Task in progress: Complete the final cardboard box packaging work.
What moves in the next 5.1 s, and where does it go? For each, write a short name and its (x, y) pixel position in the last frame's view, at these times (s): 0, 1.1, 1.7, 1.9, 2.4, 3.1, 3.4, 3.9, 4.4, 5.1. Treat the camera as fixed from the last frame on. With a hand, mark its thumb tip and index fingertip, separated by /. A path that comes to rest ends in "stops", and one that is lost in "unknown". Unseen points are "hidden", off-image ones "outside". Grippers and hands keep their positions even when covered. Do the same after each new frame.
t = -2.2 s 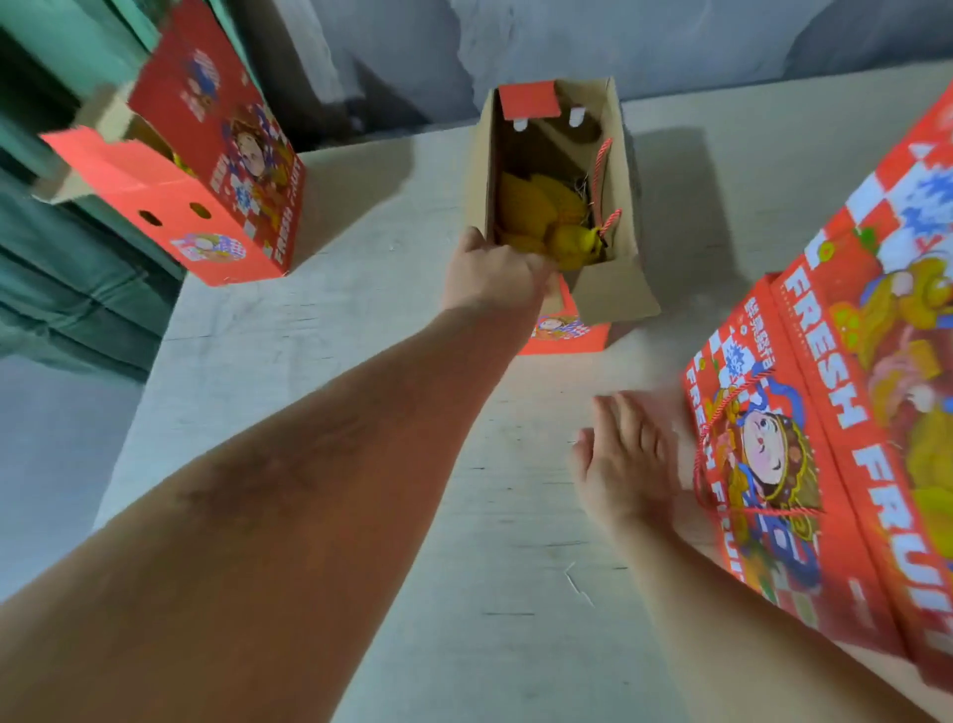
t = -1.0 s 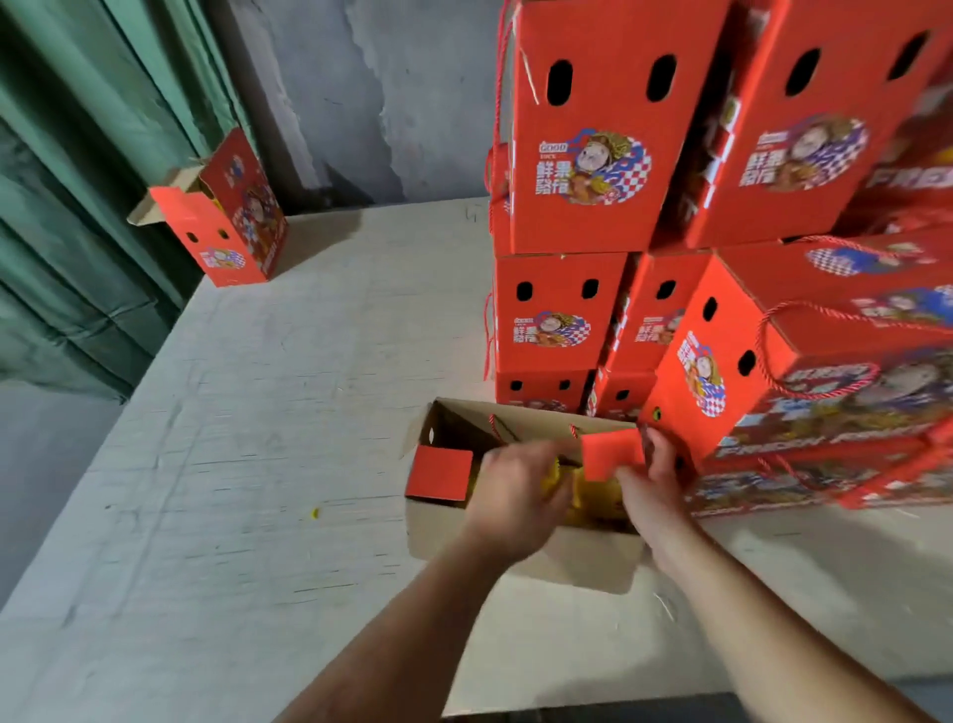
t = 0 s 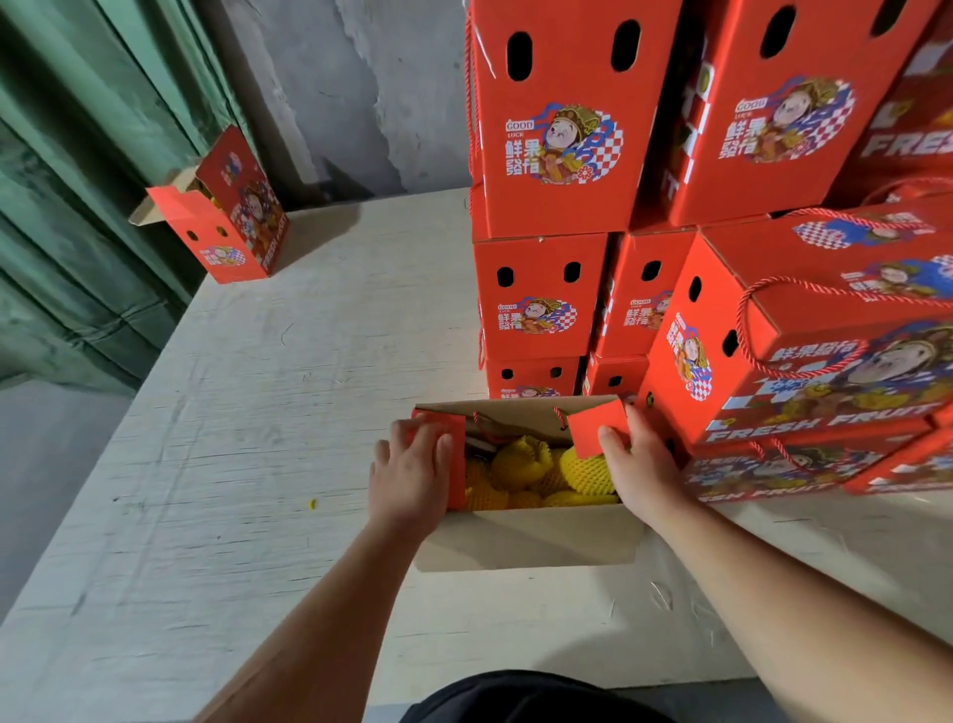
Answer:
red cardboard fruit gift box: (524, 480) (522, 493) (529, 497) (528, 490) (526, 496) (530, 497) (529, 497) (532, 501) (530, 501) (521, 477)
left hand: (444, 437)/(440, 431) (415, 453)/(412, 422) (434, 450)/(427, 436) (481, 461)/(445, 440) (490, 469)/(464, 410) (500, 463)/(469, 409) (504, 467)/(484, 410) (505, 470)/(486, 408) (439, 443)/(457, 430) (461, 406)/(440, 415)
right hand: (602, 426)/(608, 405) (602, 452)/(607, 402) (638, 402)/(612, 401) (582, 437)/(594, 413) (540, 487)/(549, 395) (542, 471)/(552, 394) (554, 465)/(553, 396) (611, 487)/(623, 490) (654, 540)/(628, 463) (604, 529)/(590, 490)

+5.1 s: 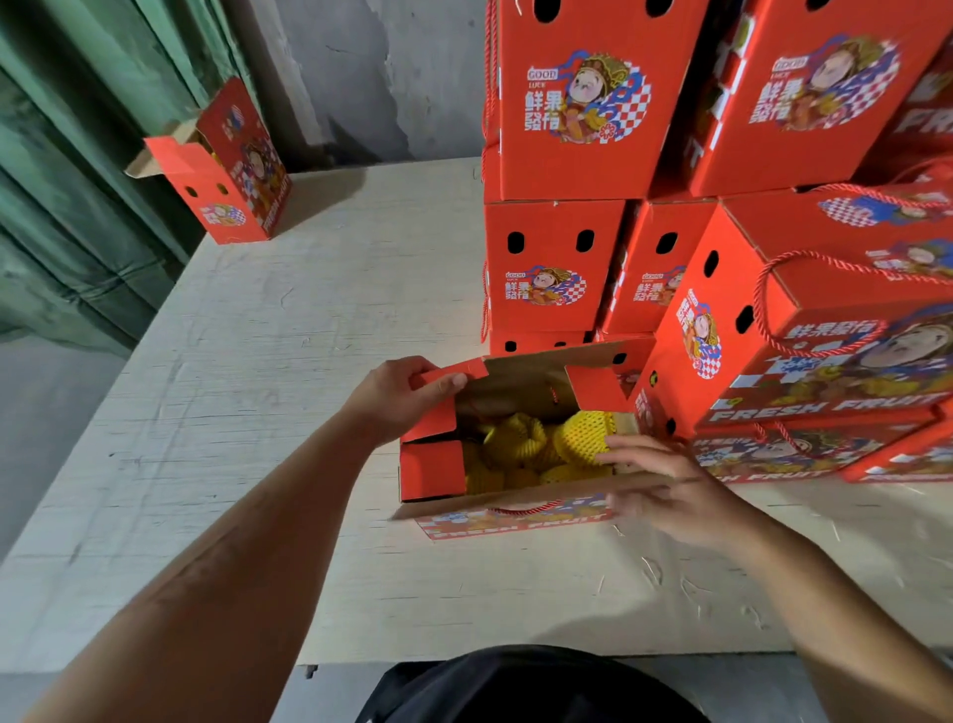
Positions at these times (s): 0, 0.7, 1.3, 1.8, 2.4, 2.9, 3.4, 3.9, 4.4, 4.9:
red cardboard fruit gift box: (521, 447) (523, 455) (523, 461) (519, 460) (524, 461) (515, 450) (518, 449) (515, 446) (517, 452) (495, 462)
left hand: (464, 373)/(442, 383) (467, 417)/(444, 379) (466, 390)/(444, 382) (461, 386)/(442, 386) (464, 414)/(441, 378) (436, 397)/(445, 389) (498, 505)/(466, 423) (501, 500)/(468, 424) (496, 511)/(469, 421) (506, 433)/(469, 388)
right hand: (603, 501)/(590, 463) (617, 466)/(602, 453) (679, 433)/(657, 414) (693, 456)/(722, 434) (675, 504)/(616, 438) (602, 409)/(618, 369) (557, 505)/(572, 420) (548, 493)/(573, 393) (549, 464)/(577, 392) (530, 465)/(525, 416)

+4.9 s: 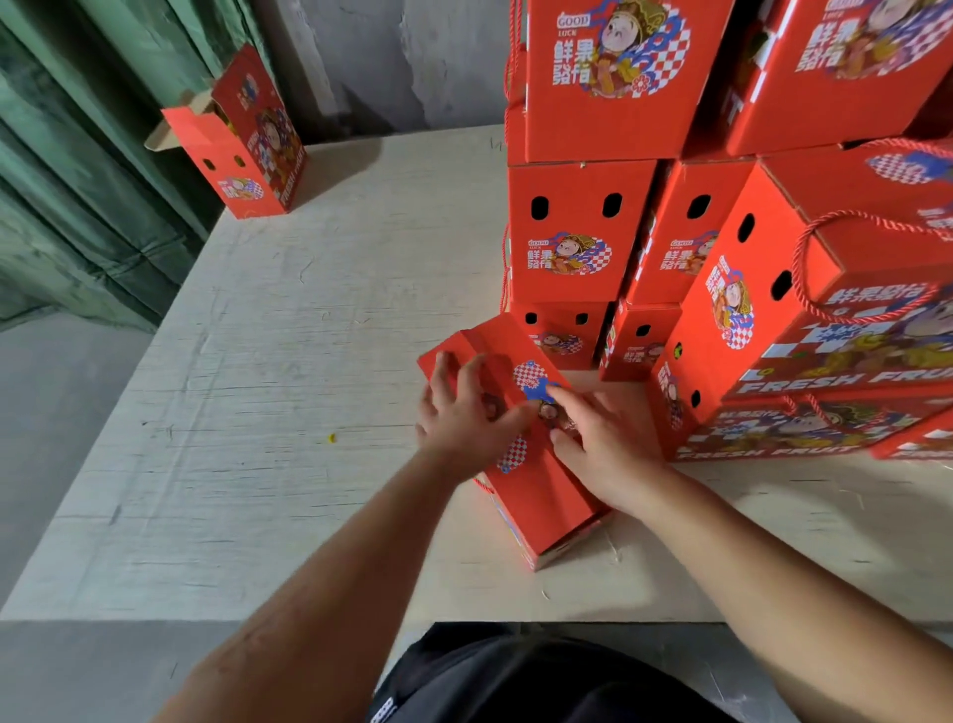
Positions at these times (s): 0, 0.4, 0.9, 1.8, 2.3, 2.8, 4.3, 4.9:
red cardboard fruit gift box: (517, 432) (518, 432) (523, 432) (537, 445) (537, 435) (539, 446) (517, 453) (420, 439)
left hand: (529, 403)/(491, 359) (503, 398)/(452, 342) (500, 396)/(465, 339) (474, 398)/(459, 394) (480, 371)/(449, 337) (497, 399)/(503, 350) (441, 456)/(436, 442) (344, 318)/(376, 373)
right hand: (552, 435)/(547, 388) (539, 449)/(549, 379) (539, 436)/(554, 366) (564, 421)/(561, 366) (557, 421)/(557, 363) (570, 428)/(558, 366) (604, 428)/(627, 441) (462, 380)/(463, 385)

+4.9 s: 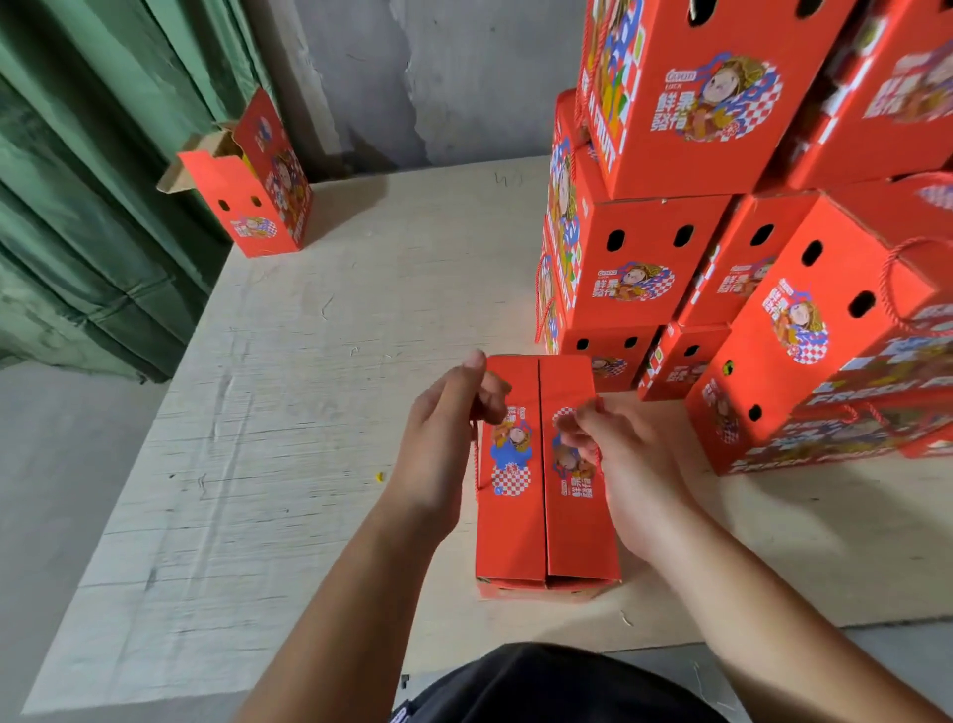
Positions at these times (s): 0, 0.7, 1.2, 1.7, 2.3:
red cardboard fruit gift box: (543, 471) (523, 439) (514, 415) (535, 435) (620, 424)
left hand: (477, 356)/(503, 408) (467, 366)/(472, 354) (515, 406)/(521, 385) (514, 456)/(508, 477) (584, 440)/(584, 478)
right hand: (569, 409)/(562, 414) (540, 276)/(516, 297) (527, 288)/(510, 318) (510, 548)/(591, 432) (696, 468)/(642, 366)

